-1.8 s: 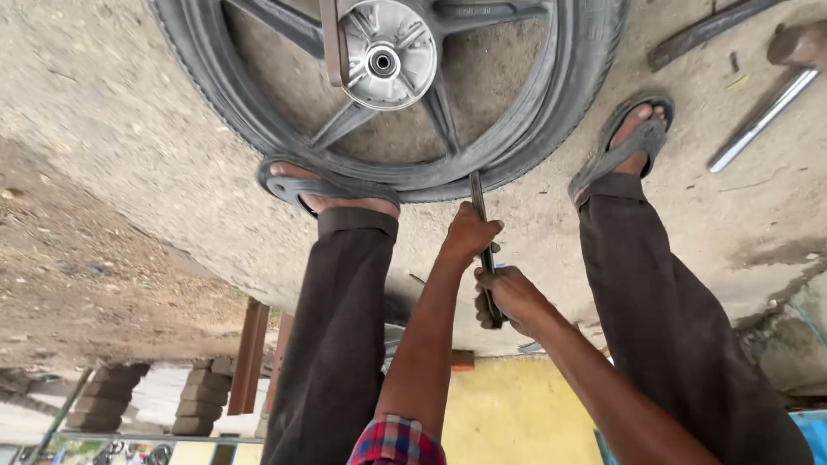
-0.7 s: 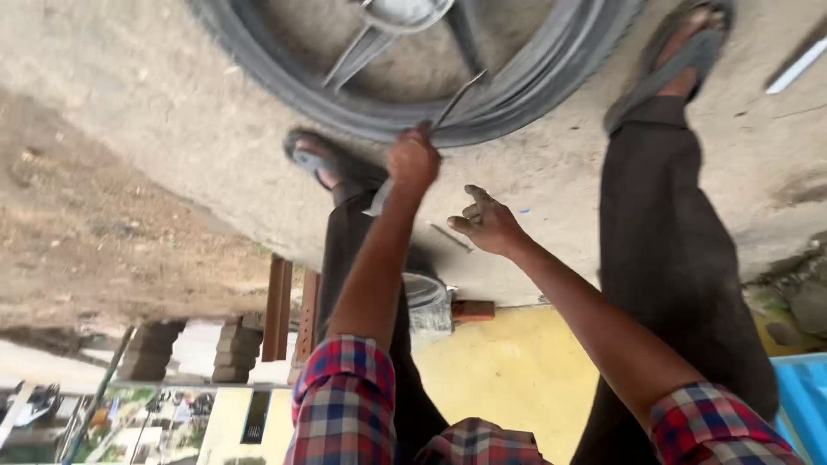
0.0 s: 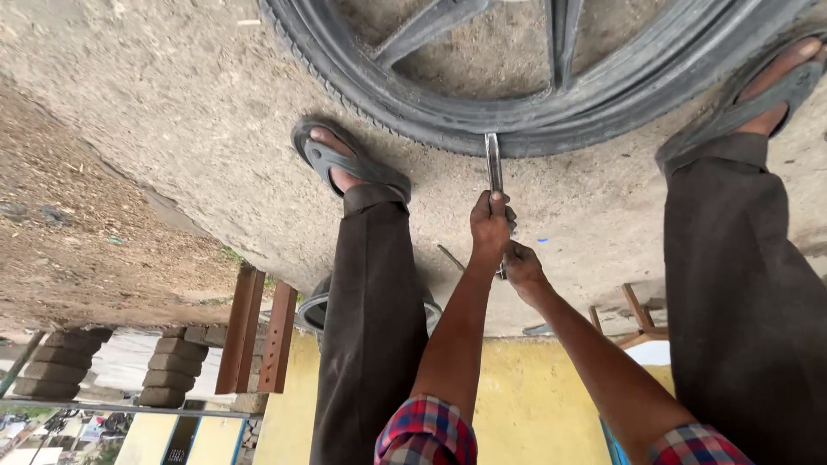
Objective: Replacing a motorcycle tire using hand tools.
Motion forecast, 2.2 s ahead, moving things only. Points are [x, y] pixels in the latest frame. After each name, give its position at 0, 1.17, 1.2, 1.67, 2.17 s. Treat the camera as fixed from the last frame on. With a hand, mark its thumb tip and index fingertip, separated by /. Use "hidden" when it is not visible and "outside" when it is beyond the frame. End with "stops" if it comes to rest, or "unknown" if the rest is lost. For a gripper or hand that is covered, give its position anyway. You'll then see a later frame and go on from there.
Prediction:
motorcycle wheel with worn tire: [517, 32] [517, 32] [517, 32] [517, 32] outside
chrome tire lever: [498, 204] [433, 57] [418, 58] [437, 155] [820, 95]
left hand: [497, 194]/[507, 203] [450, 116]/[470, 120] [442, 122]/[460, 123] [302, 176]/[294, 173] outside
right hand: [501, 243]/[491, 255] [433, 22]/[402, 37] [419, 31]/[389, 39] [413, 205]/[416, 211] [719, 138]/[712, 134]

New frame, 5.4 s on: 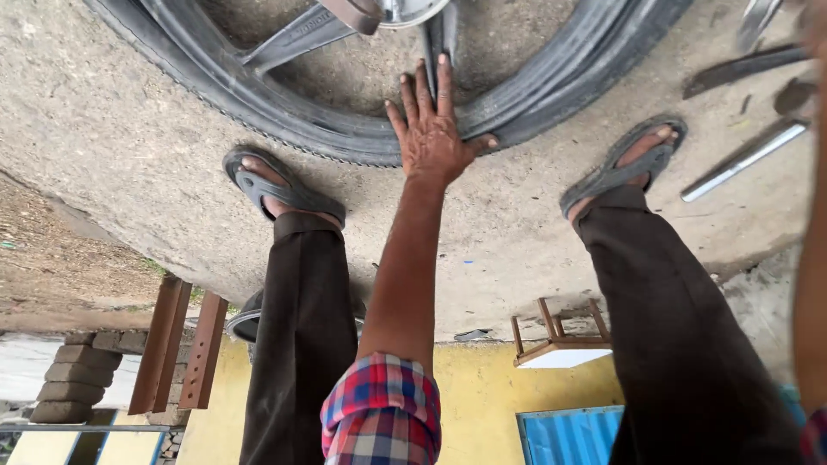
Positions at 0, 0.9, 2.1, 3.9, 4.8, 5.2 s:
chrome tire lever: [759, 21] [542, 235] [519, 260] [413, 225] [427, 253] [428, 242]
left hand: [500, 145]/[440, 58] [527, 204]/[535, 199] [521, 190]/[531, 207] [387, 205]/[396, 196] [420, 243]/[438, 257] [425, 231]/[434, 250]
right hand: outside/[810, 5] [593, 314]/[582, 297] [532, 283]/[501, 303] [394, 225]/[401, 251] [434, 295]/[424, 298] [425, 291]/[416, 291]

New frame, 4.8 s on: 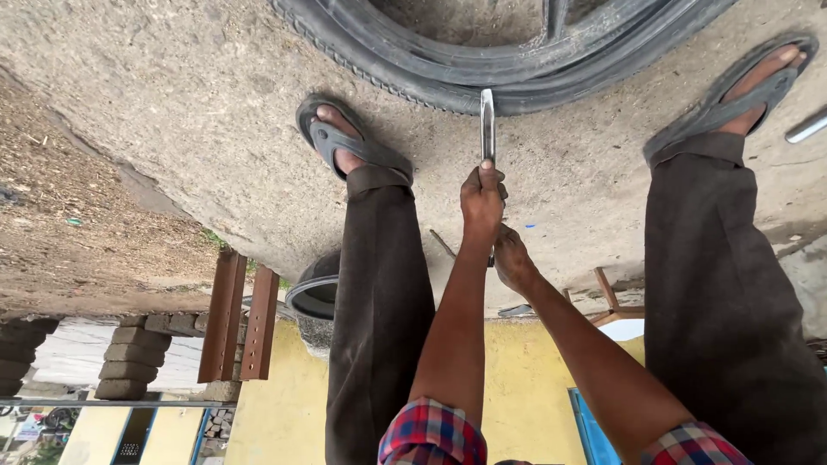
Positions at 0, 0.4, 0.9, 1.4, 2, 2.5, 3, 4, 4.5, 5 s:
chrome tire lever: [488, 178] [491, 165] [541, 144] [346, 98] [381, 94] [367, 127] [366, 109] [494, 107] [613, 133] outside
left hand: [487, 159]/[503, 177] [497, 140]/[503, 166] [516, 86]/[521, 90] [319, 139]/[356, 127] [275, 145]/[307, 143] [396, 111]/[389, 112] [384, 102]/[382, 111] [489, 61]/[477, 74] [435, 150]/[427, 153] [546, 33]/[498, 8]
right hand: [491, 227]/[480, 231] [480, 226]/[471, 226] [558, 135]/[528, 136] [275, 89]/[267, 104] [352, 132]/[349, 134] [355, 192]/[344, 196] [357, 184]/[347, 196] [537, 128]/[527, 112] [647, 183]/[648, 192] [810, 100]/[807, 98]

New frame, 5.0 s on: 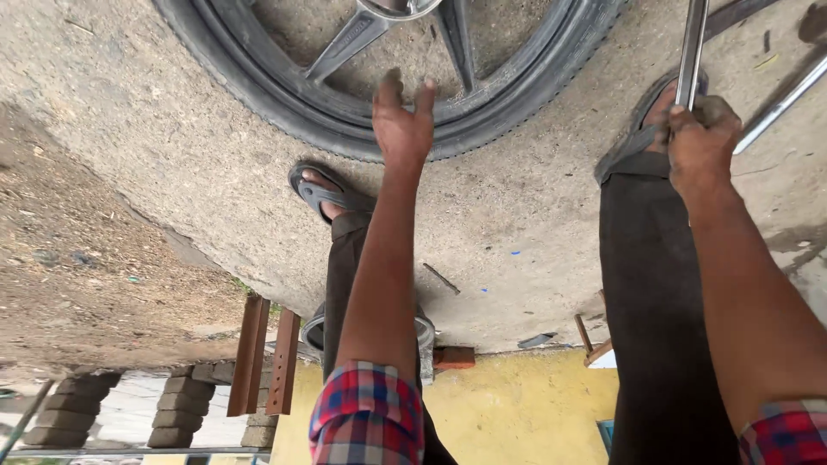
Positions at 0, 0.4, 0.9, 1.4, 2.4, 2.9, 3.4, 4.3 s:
motorcycle wheel with worn tire: [394, 19] [394, 19] [394, 19] outside outside outside outside outside
chrome tire lever: [693, 49] [681, 27] [681, 27] [681, 27] [681, 27] [681, 27] hidden hidden
rusty flat pry bar with looped end: hidden hidden [612, 181] [652, 173] [728, 241] hidden hidden hidden
left hand: [430, 85]/[394, 71] outside/[362, 13] [610, 244]/[595, 238] [575, 112]/[538, 65] [530, 147]/[436, 79] [116, 154]/[200, 9] [190, 224]/[311, 112] outside/[336, 464]
right hand: [673, 105]/[673, 104] [578, 164]/[583, 144] [599, 214]/[593, 215] [639, 211]/[635, 214] [747, 292]/[730, 234] unknown

